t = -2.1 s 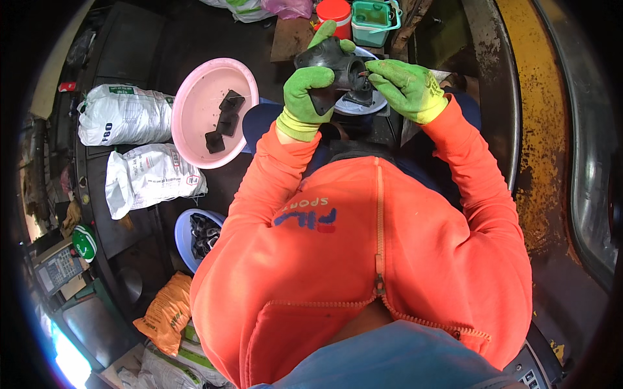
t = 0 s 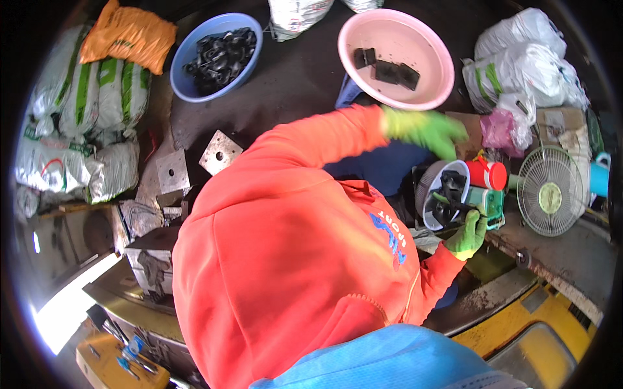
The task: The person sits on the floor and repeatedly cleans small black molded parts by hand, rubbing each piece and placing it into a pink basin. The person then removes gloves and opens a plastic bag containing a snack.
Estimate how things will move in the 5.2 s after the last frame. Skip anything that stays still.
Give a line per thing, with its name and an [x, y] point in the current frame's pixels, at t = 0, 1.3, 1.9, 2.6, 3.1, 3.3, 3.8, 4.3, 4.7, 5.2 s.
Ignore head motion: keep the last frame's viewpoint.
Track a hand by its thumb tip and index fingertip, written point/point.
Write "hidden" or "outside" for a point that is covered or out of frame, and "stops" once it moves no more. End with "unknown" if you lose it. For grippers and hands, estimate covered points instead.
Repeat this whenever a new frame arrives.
black molded part with sprue: hidden hidden hidden hidden outside outside [538, 242] [382, 63] [394, 66] [410, 71]
black molded horn-shaped part: [408, 76] [408, 76] [408, 76] [408, 76] [408, 76] [408, 76] [408, 76] [408, 76] [409, 78] [448, 211]
yellow sliding machine door with window: [526, 350] [492, 365] [541, 331] [546, 336] [546, 336] [546, 336] [554, 332] [539, 339] [530, 352] [504, 380]
left hand: [442, 151]/[457, 147] [420, 167]/[422, 160] [430, 163]/[428, 158] [465, 159]/[459, 145] [507, 228]/[499, 231] [512, 303]/[508, 308] [507, 219]/[519, 222] [373, 63]/[374, 60] [407, 72]/[410, 71] [441, 204]/[433, 208]
right hand: [474, 216]/[478, 207] outside outside outside outside outside [529, 348]/[540, 349] [518, 354]/[519, 349] [493, 374]/[494, 375] outside

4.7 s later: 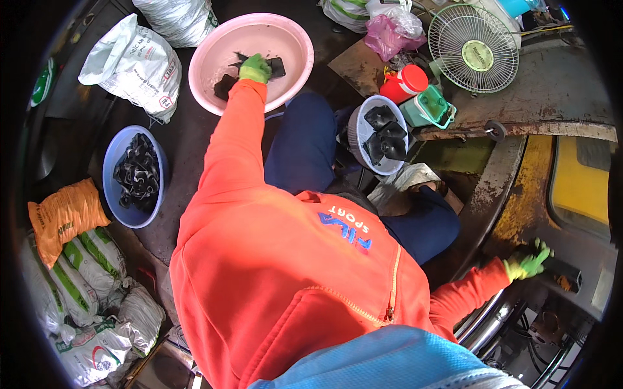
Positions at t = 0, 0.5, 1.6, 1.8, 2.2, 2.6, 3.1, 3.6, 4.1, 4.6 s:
black molded part with sprue: [253, 70] [267, 62] stops
black molded horn-shaped part: [274, 68] [393, 147] [392, 146] [392, 146] [392, 146] [392, 146] [392, 146] [392, 146] [392, 146] [402, 145]
yellow sliding machine door with window: [569, 199] [561, 251] [563, 282] [564, 282] [565, 285] [561, 290] [551, 296] [548, 298] [523, 279] [523, 279]
left hand: [269, 64]/[271, 61] [380, 149]/[378, 156] [338, 174]/[336, 165] [341, 175]/[334, 165] [340, 177]/[332, 165] [337, 175]/[330, 163] [342, 178]/[332, 165] [343, 178]/[332, 167] [361, 177]/[352, 172] [427, 178]/[427, 182]
right hand: [547, 251]/[549, 248] [543, 288]/[553, 300] [517, 346]/[521, 362] [516, 347]/[520, 362] [517, 346]/[521, 362] [517, 346]/[522, 361] [516, 344]/[522, 360] [513, 343]/[522, 359] [514, 355]/[514, 369] [450, 165]/[440, 152]

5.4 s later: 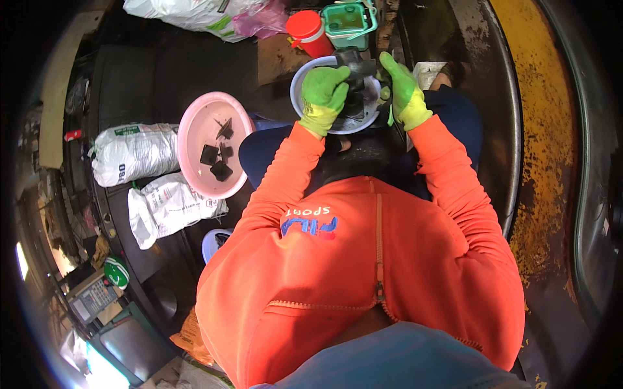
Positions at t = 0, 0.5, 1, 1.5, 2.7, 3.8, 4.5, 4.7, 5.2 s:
black molded horn-shaped part: [354, 74] [335, 95] [352, 125] [352, 152] [352, 170] [357, 196] [323, 119] [315, 124] [312, 132]
small trimming knife: [388, 97] [381, 116] hidden hidden hidden hidden [375, 146] [370, 137] [354, 113]
left hand: [347, 86]/[351, 75] [352, 99]/[330, 70] [373, 129]/[352, 99] [361, 170]/[371, 141] [357, 195]/[376, 163] [357, 214]/[383, 195] [280, 94]/[323, 72] [290, 101]/[322, 84] [294, 105]/[324, 90]
right hand: [382, 58]/[375, 62] [376, 80]/[356, 84] [350, 114]/[343, 91] [357, 156]/[338, 124] [356, 171]/[339, 131] [373, 165]/[351, 132] [355, 94]/[341, 85] [354, 94]/[352, 72] [358, 119]/[342, 107]

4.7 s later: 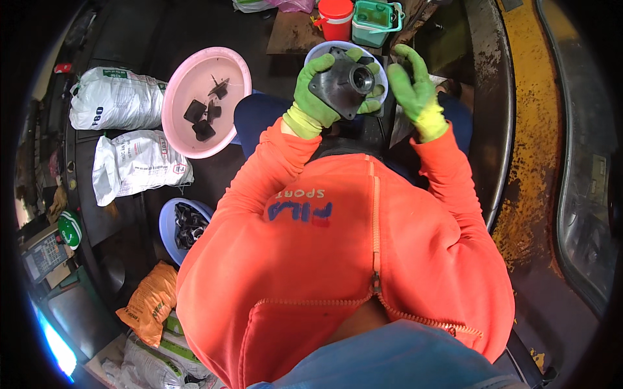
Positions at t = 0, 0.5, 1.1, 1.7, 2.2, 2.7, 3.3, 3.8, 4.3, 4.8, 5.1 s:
black molded horn-shaped part: [344, 85] [343, 88] [342, 72] [346, 68] [353, 86] [342, 86] [340, 79] [341, 72] [220, 126] hidden hidden
small trimming knife: [389, 110] [384, 85] [378, 93] [389, 120] [391, 83] [386, 71] [378, 86] [359, 104] [405, 77] [407, 88] [412, 84]
left hand: [329, 56]/[360, 53] [335, 59]/[363, 56] [331, 70]/[355, 36] [344, 89]/[338, 42] [284, 67]/[358, 44] [330, 70]/[356, 46] [327, 80]/[352, 28] [344, 93]/[341, 36] [198, 132]/[207, 121] [167, 207]/[170, 201] [284, 79]/[289, 67]
right hand: [386, 70]/[387, 52] [385, 91]/[374, 77] [374, 100]/[369, 86] [385, 85]/[359, 100] [383, 85]/[367, 64] [390, 77]/[382, 65] [377, 95]/[371, 82] [368, 97]/[355, 103] [407, 60]/[395, 60] [413, 71]/[404, 69] [418, 68]/[411, 62]

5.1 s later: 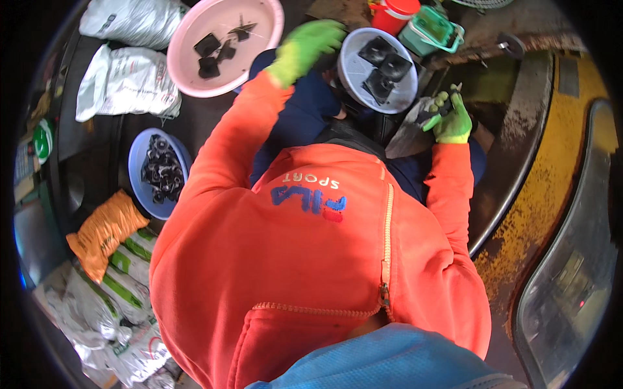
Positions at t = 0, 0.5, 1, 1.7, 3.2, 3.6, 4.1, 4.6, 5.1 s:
black molded horn-shaped part: [378, 87] [383, 87] [420, 73] [448, 98] [438, 111] [431, 119] [413, 136] [441, 104] [433, 134]
small trimming knife: [443, 107] [440, 108] [418, 114] hidden hidden hidden hidden hidden hidden
left hand: [322, 47]/[331, 36] [386, 92]/[388, 75] [418, 84]/[426, 47] [461, 116]/[447, 72] [441, 128]/[452, 94] [431, 138]/[452, 111] [400, 161]/[437, 150] [444, 125]/[458, 85] [424, 159]/[455, 136]
right hand: [456, 96]/[452, 88] [449, 97]/[445, 92] [433, 79]/[427, 71] [442, 94]/[437, 70] [408, 103]/[426, 79] [393, 126]/[416, 83] [380, 139]/[390, 97] [425, 90]/[433, 65] [392, 138]/[408, 98]

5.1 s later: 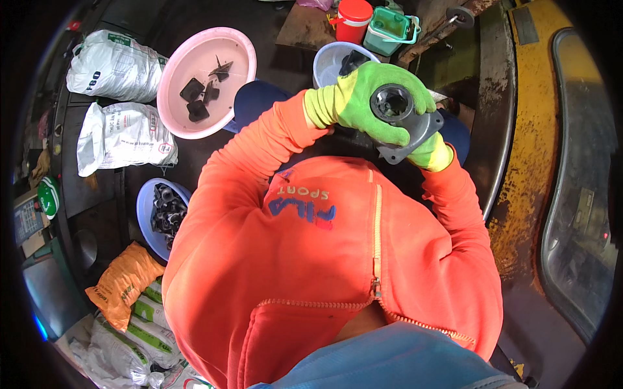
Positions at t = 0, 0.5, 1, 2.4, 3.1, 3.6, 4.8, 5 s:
black molded horn-shaped part: [401, 117] [384, 115] [399, 96] [409, 109] [377, 141] [367, 81] [350, 83] [350, 73]
small trimming knife: hidden hidden hidden hidden hidden [388, 124] [384, 87] [383, 88]
left hand: [400, 141]/[420, 112] [369, 140]/[414, 114] [409, 108]/[410, 79] [419, 120]/[424, 90] [356, 158]/[393, 149] [357, 50]/[359, 20] [341, 66]/[365, 46] [339, 68]/[360, 32]
right hand: [371, 134]/[373, 94] [356, 126]/[363, 89] [368, 98]/[384, 71] [375, 121]/[388, 82] [371, 117]/[352, 114] [392, 78]/[377, 66] [387, 95]/[383, 80] [382, 97]/[379, 82]

